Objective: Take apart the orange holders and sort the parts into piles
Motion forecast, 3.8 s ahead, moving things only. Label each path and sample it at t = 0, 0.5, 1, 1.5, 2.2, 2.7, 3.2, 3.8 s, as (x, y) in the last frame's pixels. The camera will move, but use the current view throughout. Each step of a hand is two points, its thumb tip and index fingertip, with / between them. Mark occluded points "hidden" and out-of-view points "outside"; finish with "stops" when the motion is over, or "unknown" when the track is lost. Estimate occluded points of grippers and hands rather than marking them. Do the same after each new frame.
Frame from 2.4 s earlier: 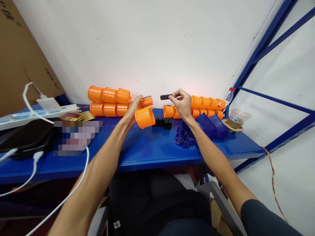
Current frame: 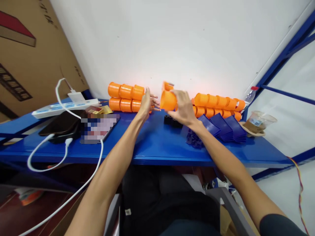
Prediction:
orange plastic holder: (168, 98) (160, 92) (159, 105) (156, 106) (157, 107) (157, 107) hidden hidden
orange plastic holder: (180, 110) (180, 110) (180, 110) (180, 110) (180, 110) (179, 107) (156, 107) (160, 118)
black foam sleeve: hidden hidden hidden hidden hidden hidden (157, 88) (168, 98)
left hand: (156, 87)/(155, 97) (118, 84)/(123, 91) (117, 83)/(124, 92) (121, 85)/(126, 92) (124, 89)/(127, 92) (138, 87)/(140, 92) (155, 83)/(157, 94) (167, 93)/(167, 103)
right hand: (168, 110)/(166, 92) (158, 101)/(162, 88) (163, 112)/(162, 105) (158, 113)/(157, 101) (175, 101)/(172, 93) (181, 113)/(180, 107) (158, 118)/(151, 105) (169, 103)/(171, 103)

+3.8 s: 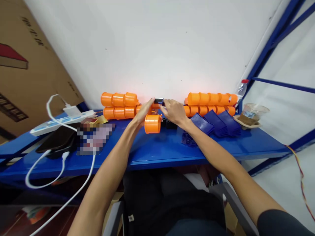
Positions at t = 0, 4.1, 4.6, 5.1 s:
orange plastic holder: (153, 121) hidden (145, 112) (154, 104)
black foam sleeve: (158, 101) (161, 123) (160, 123) hidden
right hand: (160, 105)/(163, 105) (166, 122)/(165, 124) (171, 108)/(162, 102) (157, 114)/(152, 98)

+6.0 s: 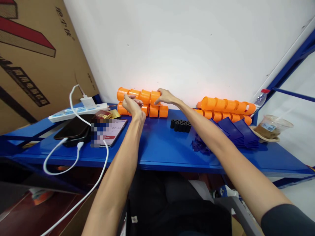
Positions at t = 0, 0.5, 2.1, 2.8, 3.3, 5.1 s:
orange plastic holder: (208, 104) (208, 104) (163, 121) (165, 126) (153, 122) (164, 125)
black foam sleeve: hidden hidden (169, 96) (178, 106) (171, 100) (176, 104)
small blue plastic clip: hidden hidden (172, 99) (180, 107) (193, 104) hidden
left hand: (125, 95)/(132, 96) (127, 95)/(133, 96) (165, 93)/(164, 100) (174, 99)/(171, 108) (167, 94)/(168, 103) (172, 99)/(172, 108)
right hand: (155, 104)/(156, 96) (178, 92)/(176, 86) (163, 125)/(153, 112) (177, 108)/(178, 108) (192, 102)/(188, 107) (179, 106)/(180, 107)

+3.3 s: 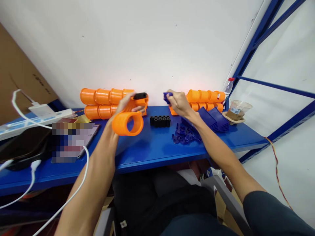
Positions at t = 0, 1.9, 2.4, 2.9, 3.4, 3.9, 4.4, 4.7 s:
orange plastic holder: (128, 121) (140, 123) (124, 104) (126, 105) (127, 106) (134, 102) (141, 98) (154, 101)
black foam sleeve: (140, 96) (146, 99) (147, 118) (149, 122) (151, 121) (150, 122) hidden hidden
left hand: (137, 90)/(139, 100) (145, 94)/(146, 104) (106, 88)/(119, 89) unknown
right hand: (165, 96)/(163, 101) (153, 101)/(154, 102) (151, 115)/(151, 115) (151, 120)/(151, 121) (153, 120)/(153, 121) (156, 102)/(144, 96) (146, 107)/(135, 94) (157, 108)/(153, 97)

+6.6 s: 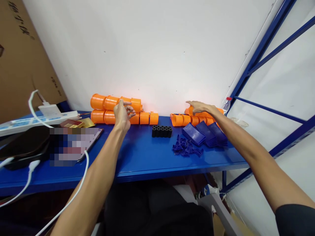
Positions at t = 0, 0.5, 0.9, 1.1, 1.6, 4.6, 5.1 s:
orange plastic holder: (193, 110) (174, 103) (140, 118) (139, 121) (150, 132) hidden (145, 132)
black foam sleeve: hidden hidden (141, 101) (142, 102) (154, 112) hidden (157, 109)
left hand: (121, 99)/(128, 103) (135, 101)/(141, 106) unknown
right hand: (195, 114)/(186, 103) (175, 110)/(167, 93) (140, 128)/(123, 115) (144, 119)/(140, 114) (156, 115)/(158, 114) (161, 115)/(159, 115) (162, 110)/(163, 111)

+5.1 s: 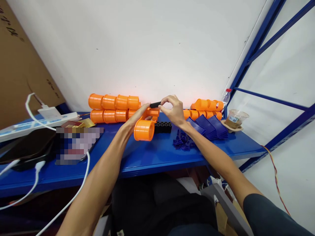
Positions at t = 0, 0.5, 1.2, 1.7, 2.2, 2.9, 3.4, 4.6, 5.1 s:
orange plastic holder: (144, 128) (141, 119) (141, 121) (142, 121) (146, 122) (145, 99) (143, 101) (144, 102) hidden
orange plastic holder: (175, 115) (175, 115) (175, 115) (175, 115) (175, 115) (175, 115) (175, 115) (167, 103) (141, 117)
black foam sleeve: (155, 105) (172, 131) (172, 130) (172, 130) (171, 130) (171, 131) (171, 131) (171, 131) hidden
left hand: (151, 102)/(151, 109) (140, 96)/(143, 100) (141, 97)/(142, 101) (141, 97)/(143, 102) (143, 95)/(146, 103) (106, 96)/(115, 101) (108, 97)/(116, 101) (137, 93)/(139, 101) (139, 92)/(141, 101)
right hand: (160, 105)/(161, 106) (175, 130)/(175, 130) (171, 133)/(174, 127) (171, 133)/(175, 127) (153, 132)/(140, 118) (149, 107)/(147, 99) (146, 108)/(144, 100) (169, 111)/(165, 102) (143, 120)/(140, 113)

